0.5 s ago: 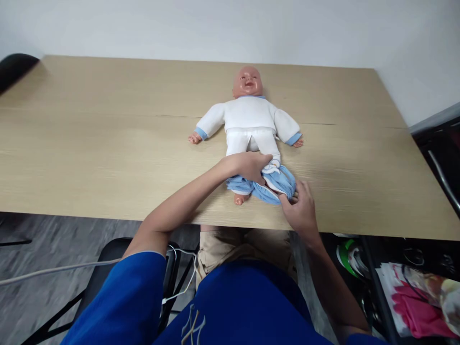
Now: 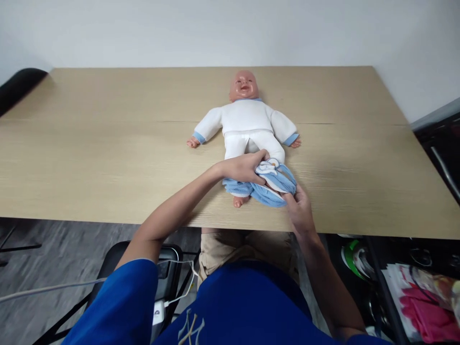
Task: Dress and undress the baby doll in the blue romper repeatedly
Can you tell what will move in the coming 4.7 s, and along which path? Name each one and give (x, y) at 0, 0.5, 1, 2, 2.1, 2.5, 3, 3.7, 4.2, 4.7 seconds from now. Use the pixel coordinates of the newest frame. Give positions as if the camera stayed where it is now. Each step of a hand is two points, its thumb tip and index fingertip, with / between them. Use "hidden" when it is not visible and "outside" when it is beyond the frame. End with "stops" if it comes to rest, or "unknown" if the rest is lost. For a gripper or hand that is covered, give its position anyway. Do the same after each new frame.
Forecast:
baby doll: (248, 133) (248, 133) (248, 133) (247, 140) (247, 141) (250, 141) (248, 143) (249, 143) (247, 150) (247, 151)
blue romper with elephant bib: (265, 185) (263, 172) (255, 172) (246, 167) (246, 166) (248, 157) (246, 157) (247, 153) (246, 161) (245, 162)
left hand: (263, 184)/(267, 165) (259, 182)/(266, 163) (247, 171)/(245, 160) (229, 147)/(222, 155) (229, 146)/(223, 152) (231, 127)/(227, 127) (222, 135)/(224, 141) (219, 131)/(217, 136) (223, 133)/(220, 140) (222, 151)/(220, 147)
right hand: (278, 190)/(278, 180) (275, 178)/(278, 168) (274, 181)/(276, 168) (269, 149)/(270, 155) (270, 148)/(273, 155) (272, 127)/(275, 134) (271, 136)/(268, 137) (271, 132)/(268, 132) (272, 134)/(273, 137) (268, 143)/(272, 145)

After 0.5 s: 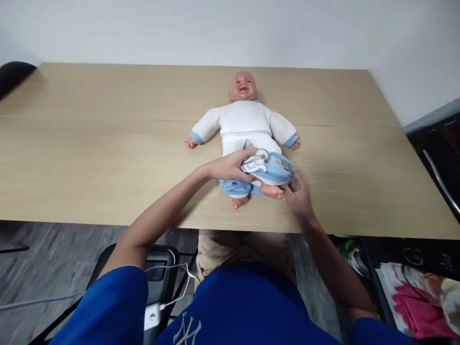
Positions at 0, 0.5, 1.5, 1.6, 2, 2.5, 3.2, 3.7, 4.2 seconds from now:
baby doll: (246, 135) (246, 135) (245, 141) (245, 142) (248, 142) (246, 144) (247, 144) (245, 151) (245, 152)
blue romper with elephant bib: (261, 173) (253, 173) (244, 168) (244, 167) (247, 158) (244, 158) (245, 154) (244, 162) (243, 163)
left hand: (257, 183)/(264, 165) (245, 172)/(243, 161) (227, 149)/(220, 156) (227, 147)/(220, 153) (229, 128)/(225, 128) (220, 136)/(222, 142) (217, 132)/(215, 137) (221, 134)/(218, 140) (219, 152)/(218, 147)
right hand: (272, 179)/(275, 170) (272, 182)/(274, 169) (267, 150)/(267, 157) (268, 150)/(271, 156) (270, 128)/(273, 136) (269, 137)/(266, 139) (269, 134)/(266, 133) (270, 135)/(271, 138) (266, 144)/(270, 147)

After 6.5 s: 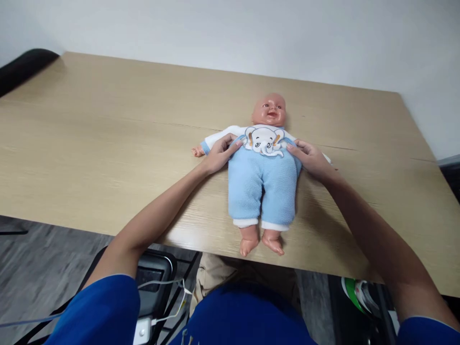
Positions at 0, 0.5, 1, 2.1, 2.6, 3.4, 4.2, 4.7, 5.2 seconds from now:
left hand: (244, 141)/(238, 147) (233, 140)/(232, 136) (236, 141)/(236, 143) (226, 128)/(224, 134) (237, 126)/(234, 134) unknown
right hand: (282, 147)/(286, 153) (255, 113)/(259, 109) (224, 143)/(218, 137) (236, 136)/(252, 136) (250, 127)/(263, 127) (260, 123)/(270, 125) (310, 174)/(321, 160) (303, 144)/(319, 116) (295, 152)/(290, 139)

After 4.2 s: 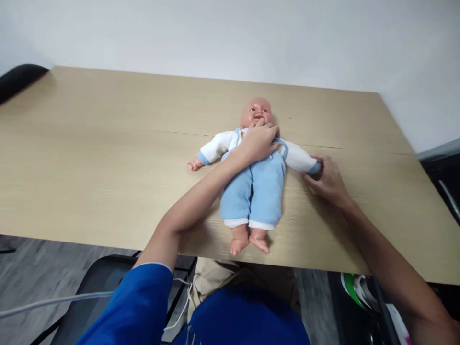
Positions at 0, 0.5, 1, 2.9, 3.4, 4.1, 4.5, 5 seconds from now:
left hand: (277, 144)/(276, 139) (281, 148)/(288, 137) (277, 140)/(279, 136) (272, 133)/(276, 127) (271, 137)/(273, 131) (281, 147)/(280, 143) (287, 158)/(279, 160) (282, 154)/(288, 145)
right hand: (299, 173)/(309, 159) (288, 144)/(302, 117) (281, 152)/(276, 140) (281, 129)/(275, 144) (305, 162)/(308, 157) (277, 167)/(280, 170) (285, 157)/(288, 162) (282, 160)/(288, 159)

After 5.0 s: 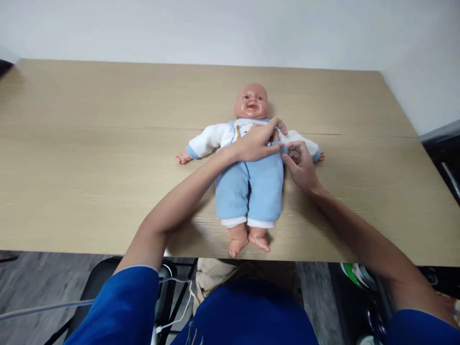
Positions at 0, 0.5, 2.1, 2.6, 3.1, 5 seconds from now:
baby doll: (250, 158) (251, 159) (231, 149) (208, 140) (200, 142) (198, 139)
blue romper with elephant bib: (250, 176) (250, 177) (231, 173) (206, 154) (193, 159) (192, 156)
right hand: (279, 151)/(285, 150) (299, 161)/(308, 143) (248, 148)/(242, 155) (231, 153)/(235, 154) (228, 145)/(234, 151) (234, 151)/(239, 151)

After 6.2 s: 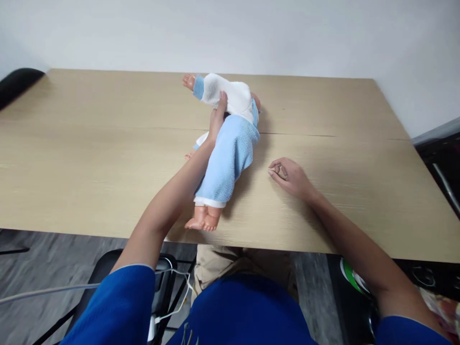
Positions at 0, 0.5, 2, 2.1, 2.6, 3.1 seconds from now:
baby doll: (233, 142) (248, 147) (259, 168) (265, 180) (276, 332) (235, 318)
blue romper with elephant bib: (229, 157) (244, 166) (258, 181) (264, 194) (298, 302) (274, 297)
left hand: (223, 83)/(238, 90) (255, 94)/(256, 97) (241, 134)/(240, 147) (241, 148)/(242, 155) unknown
right hand: (270, 171)/(271, 169) (287, 152)/(284, 152) (281, 164)/(287, 149) (290, 177)/(297, 159) outside/(326, 304) outside

